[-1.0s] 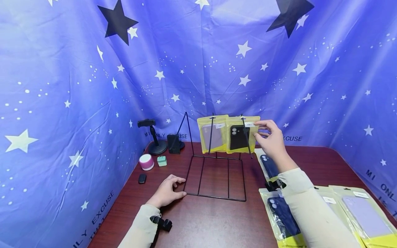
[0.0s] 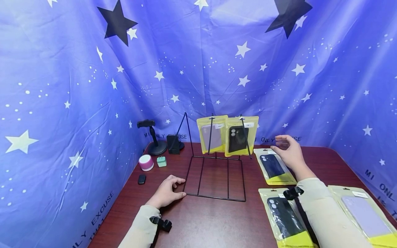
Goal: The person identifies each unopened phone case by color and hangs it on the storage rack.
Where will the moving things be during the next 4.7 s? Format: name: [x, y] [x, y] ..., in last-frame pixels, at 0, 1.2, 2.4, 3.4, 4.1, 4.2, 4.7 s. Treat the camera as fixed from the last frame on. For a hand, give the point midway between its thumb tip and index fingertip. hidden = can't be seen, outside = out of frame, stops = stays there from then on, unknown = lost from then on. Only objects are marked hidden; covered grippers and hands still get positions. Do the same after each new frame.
black phone case in yellow pouch: [274, 166] [274, 166] [273, 166] [273, 166] [274, 162] [275, 161] [279, 153]
right hand: [278, 143] [280, 153] [279, 160] [280, 161] [279, 156] [279, 155] [287, 145]

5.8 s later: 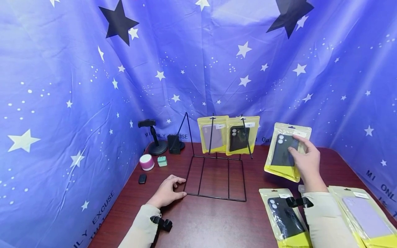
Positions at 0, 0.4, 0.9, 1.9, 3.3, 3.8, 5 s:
black phone case in yellow pouch: [287, 152] [290, 149] [293, 146] [302, 147] [277, 166] [245, 180] [212, 178]
right hand: [297, 142] [300, 137] [307, 134] [319, 133] [289, 150] [255, 165] [219, 165]

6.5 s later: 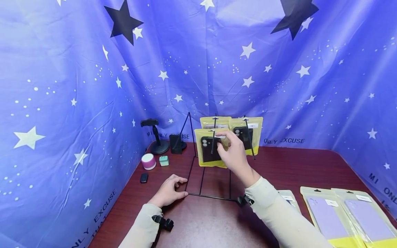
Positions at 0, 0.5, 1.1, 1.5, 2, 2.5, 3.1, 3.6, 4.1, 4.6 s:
black phone case in yellow pouch: [213, 147] [212, 145] [214, 142] [214, 141] [214, 142] [213, 160] [226, 182] [250, 185] [251, 177] [246, 159]
right hand: [220, 139] [221, 135] [222, 133] [222, 132] [222, 134] [222, 153] [236, 175] [265, 176] [264, 168] [259, 151]

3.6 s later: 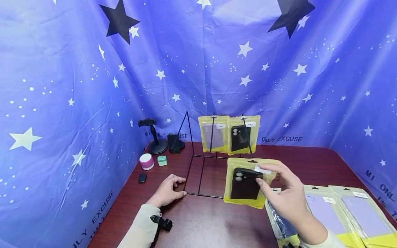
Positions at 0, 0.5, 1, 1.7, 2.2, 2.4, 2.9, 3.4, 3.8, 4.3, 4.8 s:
black phone case in yellow pouch: [249, 183] [249, 176] [244, 157] [242, 141] stops
right hand: [263, 175] [263, 166] [257, 150] [255, 132] [254, 131] [254, 131] [255, 132] [271, 139] [301, 155] [335, 173] [357, 190]

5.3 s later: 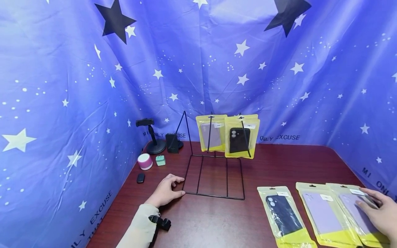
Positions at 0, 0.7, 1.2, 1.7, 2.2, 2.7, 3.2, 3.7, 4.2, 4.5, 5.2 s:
purple phone case in yellow pouch: [360, 214] [361, 215] [361, 213] [362, 212] [366, 210] [372, 207] [375, 193] [356, 173] [331, 158] [314, 155] [290, 152]
right hand: [363, 194] [371, 202] unknown

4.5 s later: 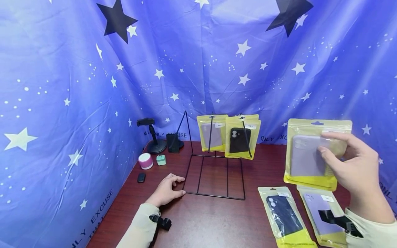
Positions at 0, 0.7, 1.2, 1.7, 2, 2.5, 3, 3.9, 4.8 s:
purple phone case in yellow pouch: [315, 154] [296, 154] [279, 166] [249, 177] [234, 182] [217, 182] [211, 176] [209, 163] [209, 143]
right hand: [328, 142] [311, 145] [291, 158] [262, 171] [246, 176] [225, 176] [218, 168] [217, 156] [216, 135]

